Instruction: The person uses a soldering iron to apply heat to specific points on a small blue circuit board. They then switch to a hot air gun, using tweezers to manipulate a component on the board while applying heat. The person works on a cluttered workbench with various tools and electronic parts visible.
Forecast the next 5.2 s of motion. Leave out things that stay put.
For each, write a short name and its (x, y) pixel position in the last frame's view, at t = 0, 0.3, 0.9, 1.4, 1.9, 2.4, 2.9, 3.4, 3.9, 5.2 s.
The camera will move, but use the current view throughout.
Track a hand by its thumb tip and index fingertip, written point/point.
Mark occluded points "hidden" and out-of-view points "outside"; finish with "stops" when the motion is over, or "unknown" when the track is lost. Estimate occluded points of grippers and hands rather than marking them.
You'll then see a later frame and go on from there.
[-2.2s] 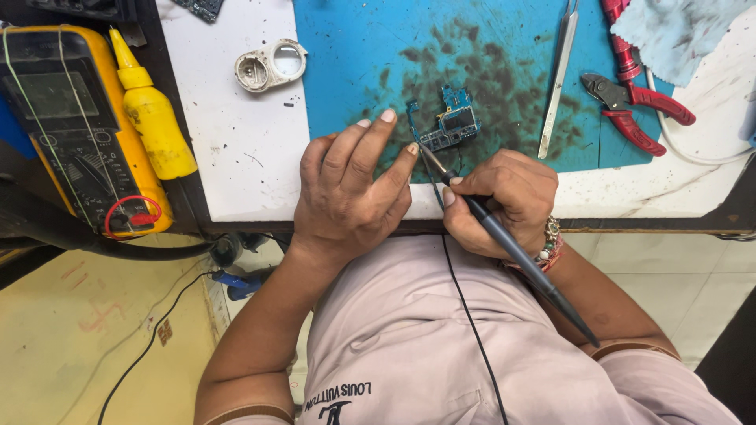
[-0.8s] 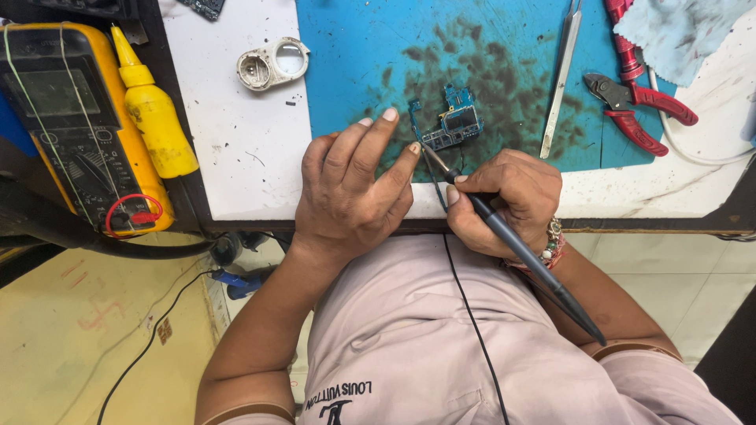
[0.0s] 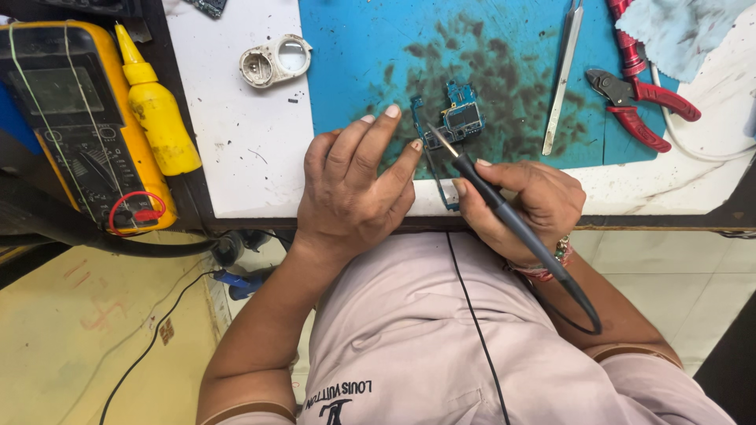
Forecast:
grey soldering iron: (501, 208) (503, 214) (469, 153) (505, 179) (505, 203) (504, 205) (503, 205) (502, 204) (523, 203) (520, 204)
small blue circuit board: (455, 123) (459, 125) (431, 121) (427, 118) stops
left hand: (406, 168)/(414, 145) (407, 170)/(414, 144) (398, 166)/(395, 142) (398, 166)/(397, 142) (397, 169)/(398, 144) (398, 170)/(398, 146) (397, 168)/(398, 144) (397, 170)/(398, 145) (397, 169)/(398, 144) (422, 166)/(422, 141)
right hand: (461, 177)/(484, 166) (468, 181)/(490, 174) (424, 153)/(459, 88) (472, 160)/(482, 136) (462, 179)/(477, 173) (458, 178)/(474, 174) (457, 178)/(470, 174) (458, 179)/(471, 175) (480, 171)/(492, 162) (477, 171)/(496, 166)

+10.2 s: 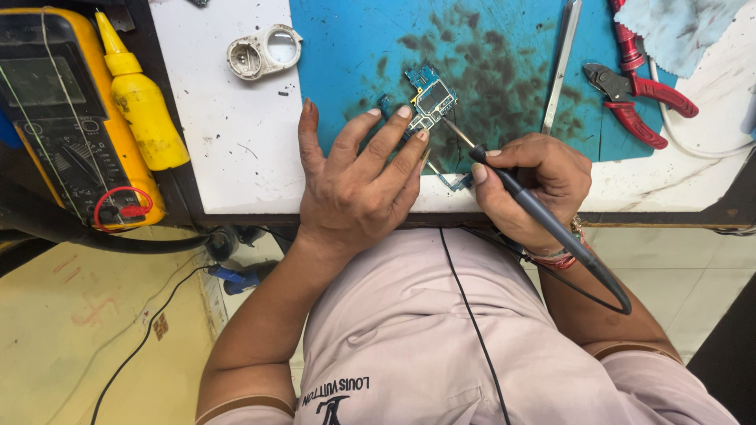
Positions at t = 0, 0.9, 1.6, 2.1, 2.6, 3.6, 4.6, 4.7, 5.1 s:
grey soldering iron: (522, 196) (521, 196) (520, 197) (517, 201) (518, 196) (517, 209) (564, 149) (562, 148) (514, 151)
small blue circuit board: hidden (429, 103) (429, 103) (430, 103) (429, 102) (431, 115) (433, 78) stops
right hand: (479, 164)/(497, 159) (478, 164)/(497, 159) (476, 166)/(495, 161) (475, 167)/(494, 162) (474, 163)/(495, 158) (459, 183)/(480, 152) (536, 98)/(572, 75) (527, 104)/(566, 78) (487, 123)/(511, 83)

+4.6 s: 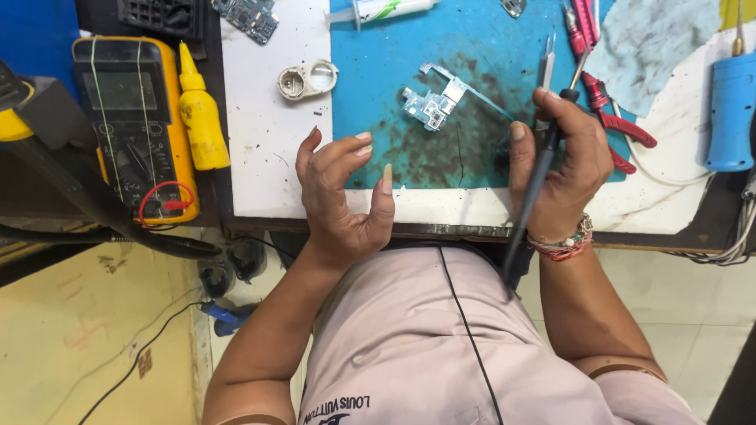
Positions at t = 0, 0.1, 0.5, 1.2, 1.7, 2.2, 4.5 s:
grey soldering iron: (543, 159) (542, 159) (503, 162) (509, 171) (514, 168) (539, 169) hidden
small blue circuit board: (437, 104) (436, 102) (433, 103) (433, 118) (441, 136) (444, 141) hidden
left hand: (385, 180)/(364, 156) (385, 178)/(366, 151) (392, 177)/(375, 149) (409, 161)/(425, 83) (442, 177)/(413, 123) (420, 181)/(431, 120) (400, 278)/(348, 300)
right hand: (519, 121)/(545, 101) (512, 125)/(541, 103) (481, 142)/(499, 106) (486, 139)/(504, 113) (486, 138)/(505, 115) (516, 132)/(537, 99) unknown

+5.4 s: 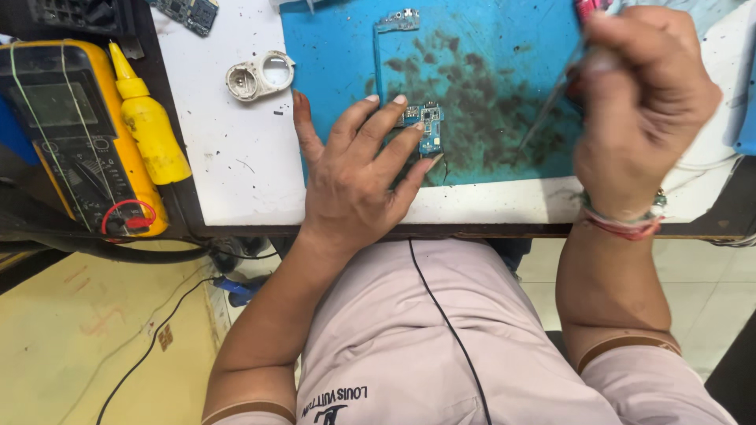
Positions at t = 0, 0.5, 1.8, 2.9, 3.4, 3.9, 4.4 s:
metal tweezers: (553, 94) (497, 164) (483, 173) (505, 165) (510, 172) (509, 181) (512, 182)
left hand: (429, 164)/(417, 132) (423, 158)/(419, 136) (424, 157)/(418, 137) (423, 157)/(417, 131) (380, 209)/(370, 190) (24, 255)/(48, 247) (9, 223)/(55, 233)
right hand: (589, 55)/(587, 31) (467, 152)/(478, 129) (457, 153)/(459, 141) (478, 141)/(483, 128) (491, 137)/(499, 119) (498, 135)/(496, 114) (500, 133)/(497, 112)

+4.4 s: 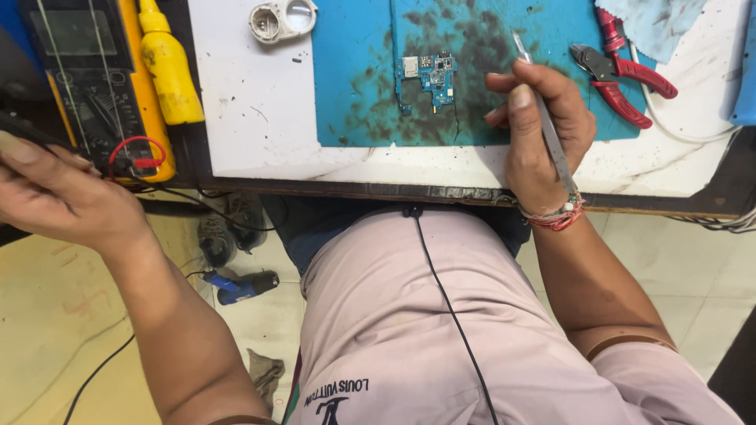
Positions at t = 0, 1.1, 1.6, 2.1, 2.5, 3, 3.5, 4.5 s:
metal tweezers: (546, 118) (381, 207) (512, 72) (553, 69) (583, 66) (574, 72) (576, 75) (601, 78)
black and yellow hot air gun: (24, 132) (380, 120) (226, 114) (256, 202) (265, 212) (77, 174) (83, 176) (53, 244)
left hand: (16, 156)/(59, 177) (344, 254)/(291, 166) (167, 268)/(162, 185) (133, 305)/(150, 252) (142, 313)/(189, 260) outside outside/(5, 176) outside
right hand: (521, 93)/(519, 74) (359, 183)/(344, 172) (497, 15)/outside unknown

